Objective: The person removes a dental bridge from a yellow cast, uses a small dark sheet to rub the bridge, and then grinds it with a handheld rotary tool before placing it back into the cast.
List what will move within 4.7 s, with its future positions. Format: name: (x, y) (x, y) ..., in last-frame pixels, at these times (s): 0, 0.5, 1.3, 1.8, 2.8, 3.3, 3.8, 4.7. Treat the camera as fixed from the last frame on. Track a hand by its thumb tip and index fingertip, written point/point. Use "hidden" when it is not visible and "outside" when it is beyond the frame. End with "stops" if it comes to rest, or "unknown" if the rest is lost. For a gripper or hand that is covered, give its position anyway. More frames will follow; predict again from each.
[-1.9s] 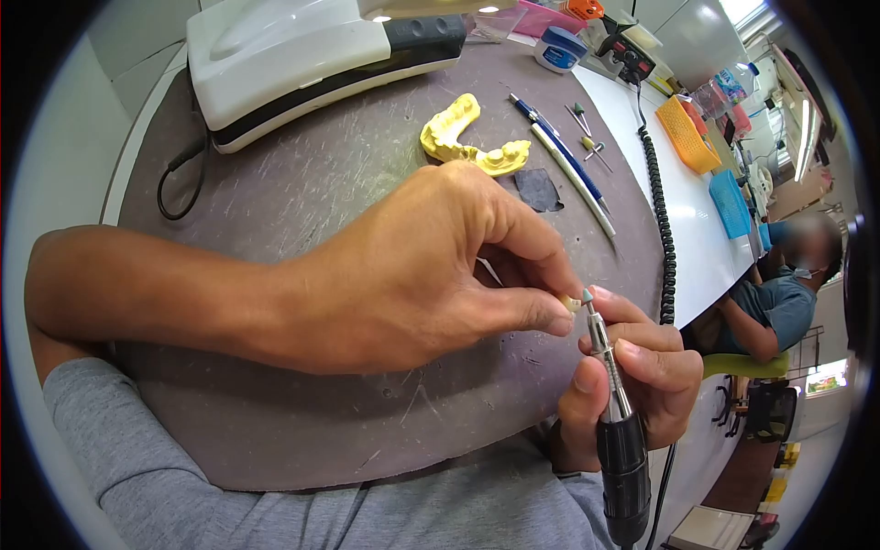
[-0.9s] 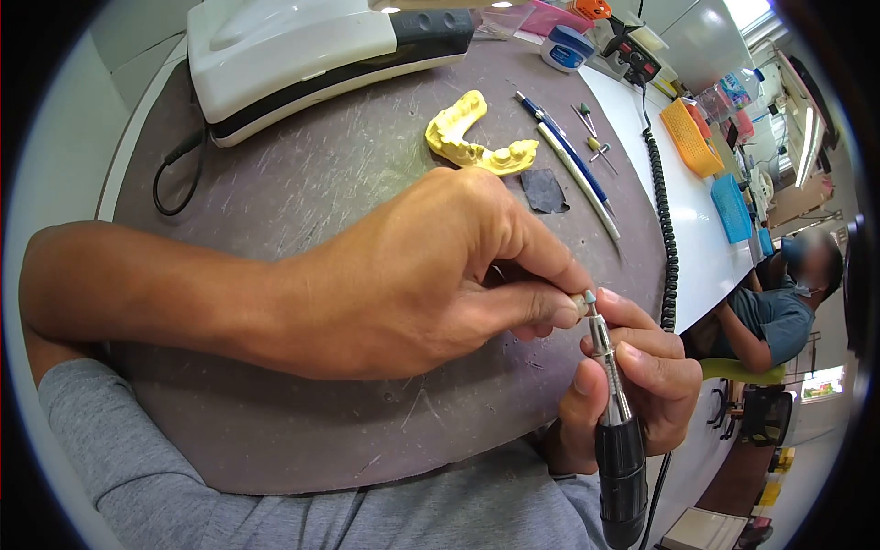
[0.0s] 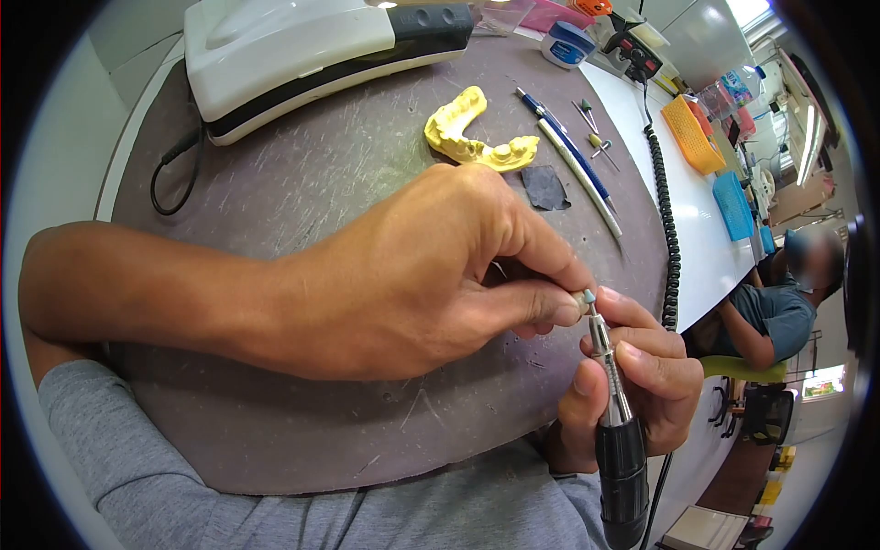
black and silver rotary handpiece: (619, 430) (616, 444) (611, 450) (621, 429) (618, 428) (621, 419) (618, 424) (615, 436)
right hand: (554, 360)/(627, 345) (555, 370)/(626, 355) (543, 375)/(619, 362) (561, 364)/(629, 347) (556, 355)/(630, 341) (553, 353)/(627, 339) (550, 356)/(624, 342) (553, 364)/(622, 353)

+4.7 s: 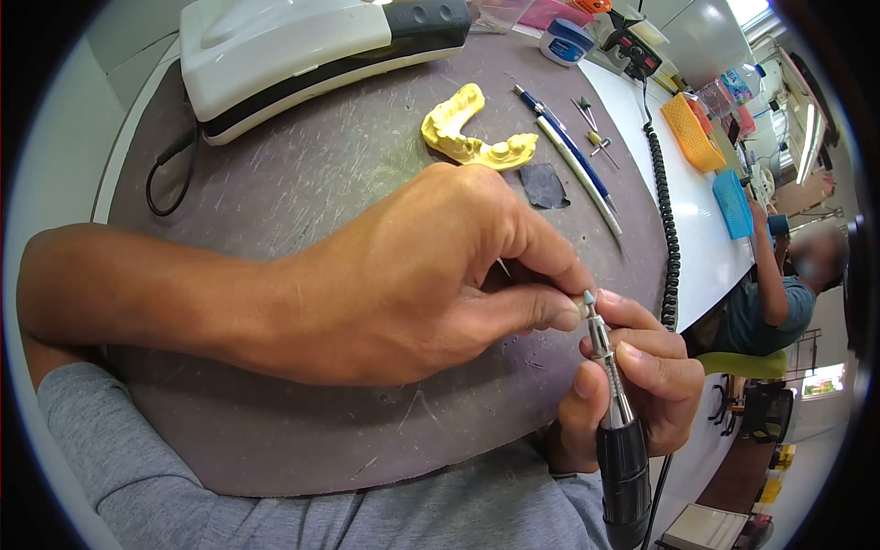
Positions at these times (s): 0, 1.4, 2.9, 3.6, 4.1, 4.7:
black and silver rotary handpiece: (620, 432) (622, 427) (632, 171) stops
small ivory dental bridge: (580, 307) (582, 304) (542, 231) (559, 221) (600, 225) (586, 229)
left hand: (545, 320)/(571, 297) (544, 317)/(570, 293) (535, 266)/(567, 222) (545, 241)/(530, 229) (475, 196)/(490, 151) (456, 165)/(501, 66)
right hand: (556, 360)/(626, 348) (561, 358)/(628, 343) (623, 193)/(640, 186) (548, 232)/(563, 210) (606, 243)/(605, 216) (584, 242)/(588, 207)

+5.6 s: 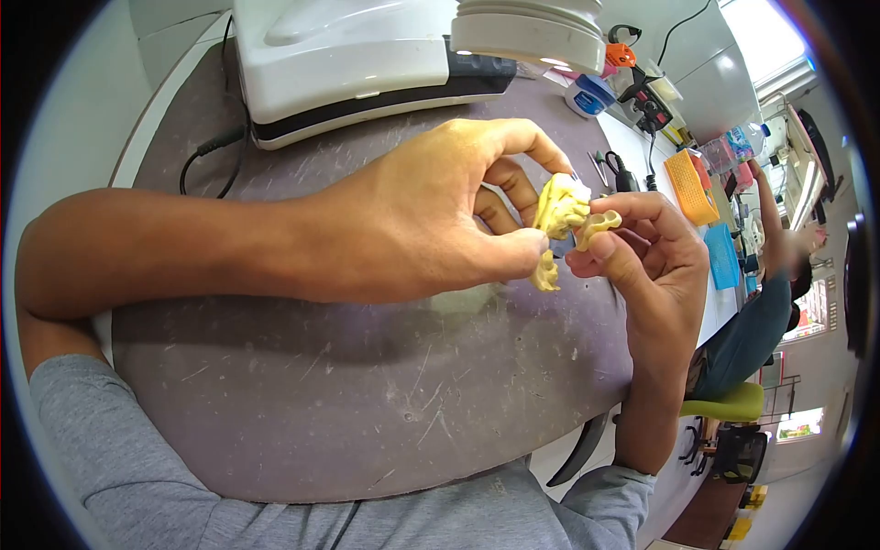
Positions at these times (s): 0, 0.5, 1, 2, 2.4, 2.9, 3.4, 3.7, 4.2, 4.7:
small ivory dental bridge: (595, 228) (580, 244) (581, 244) (573, 243) (570, 241) (579, 255) (580, 268) (580, 269) (584, 258) (583, 252)
yellow dental cast: (558, 217) (560, 216) (560, 214) (561, 220) (563, 218) (579, 228) (586, 246) (586, 246) (586, 246) hidden
left hand: (531, 247)/(559, 187) (558, 244)/(553, 189) (558, 245)/(550, 188) (548, 250)/(555, 185) (559, 246)/(554, 188) (563, 256)/(565, 191) (583, 269)/(579, 199) stops
right hand: (590, 241)/(592, 209) (576, 252)/(575, 223) (576, 255)/(576, 222) (565, 256)/(564, 227) (569, 254)/(571, 217) (637, 216)/(629, 187) (597, 253)/(590, 243) (597, 254)/(591, 234) (581, 260)/(586, 239) (580, 259)/(583, 240)

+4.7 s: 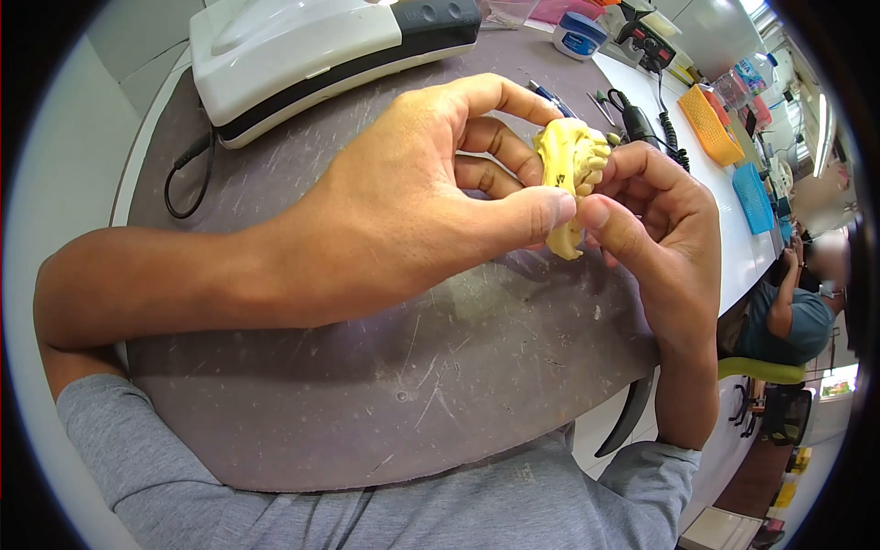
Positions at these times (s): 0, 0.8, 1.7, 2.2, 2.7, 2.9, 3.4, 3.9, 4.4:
small ivory dental bridge: (583, 191) (583, 193) (587, 197) (587, 201) (585, 206) (582, 215) (582, 222) (595, 206) (601, 206)
right hand: (578, 198)/(584, 179) (573, 206)/(585, 180) (574, 215)/(595, 185) (591, 205)/(583, 189) (587, 209)/(589, 187) (594, 211)/(583, 187) (582, 226)/(573, 212) (589, 217)/(584, 209) (597, 214)/(592, 213)

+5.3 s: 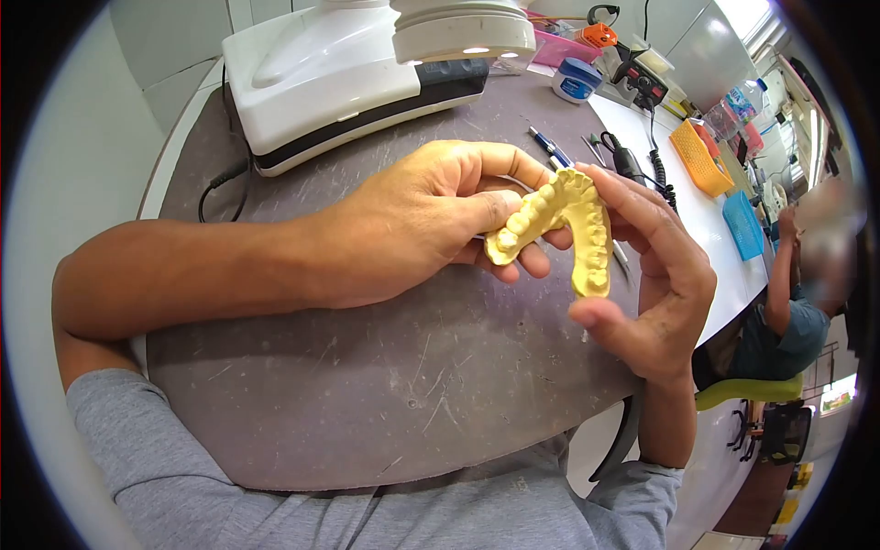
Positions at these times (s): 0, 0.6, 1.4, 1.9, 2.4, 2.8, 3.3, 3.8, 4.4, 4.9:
small ivory dental bridge: (520, 221) (533, 232) (486, 238) (460, 242) (487, 246) (507, 266) (507, 266) (507, 266) hidden hidden
yellow dental cast: (569, 206) (578, 224) (541, 222) (479, 226) (502, 260) (484, 216) (484, 216) (484, 216) (510, 257) (512, 259)
small dark square sheet: hidden hidden (574, 233) (551, 220) (602, 228) (580, 233) (550, 197) (570, 206) (569, 243) (563, 252)
left hand: (533, 202)/(560, 195) (552, 199)/(578, 221) (525, 213)/(530, 188) (435, 208)/(491, 163) (508, 280)/(494, 244) (520, 235)/(516, 195) (509, 214)/(477, 197) (482, 178)/(488, 163) (507, 259)/(498, 242) (498, 259)/(493, 240)
right hand: (563, 310)/(595, 171) (536, 369)/(600, 183) (610, 265)/(604, 177) (556, 240)/(558, 212) (617, 220)/(613, 209) (593, 227)/(602, 189) (541, 210)/(549, 131) (576, 206)/(578, 189) (586, 252)/(573, 233) (598, 259)/(570, 239)

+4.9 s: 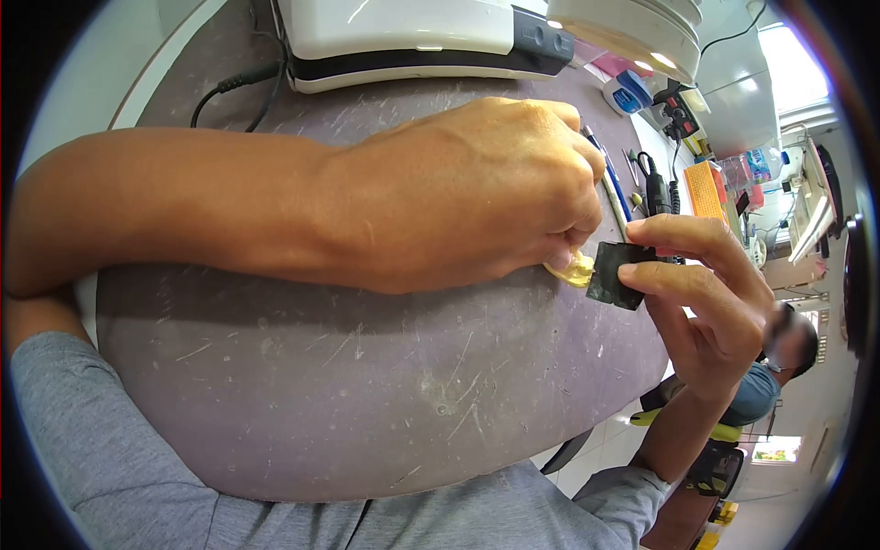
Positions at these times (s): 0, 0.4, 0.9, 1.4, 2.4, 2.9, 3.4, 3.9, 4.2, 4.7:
small dark square sheet: (619, 274) (616, 263) (618, 258) (642, 273) (625, 276) (612, 282) (632, 270) (635, 270) (633, 242) (618, 220)
left hand: (555, 264)/(551, 241) (560, 249)/(554, 230) (562, 247)/(558, 228) (567, 244)/(563, 224) (538, 256)/(546, 234) (541, 234)/(540, 218) (556, 236)/(547, 217) (607, 206)/(588, 190) (576, 233)/(634, 149) (586, 203)/(612, 143)
right hand: (642, 287)/(634, 265) (641, 275)/(631, 255) (645, 267)/(639, 247) (622, 267)/(631, 243) (629, 259)/(619, 250) (630, 267)/(611, 253) (644, 259)/(633, 239) (643, 261)/(665, 259) (643, 267)/(695, 227) (624, 197)/(626, 206)

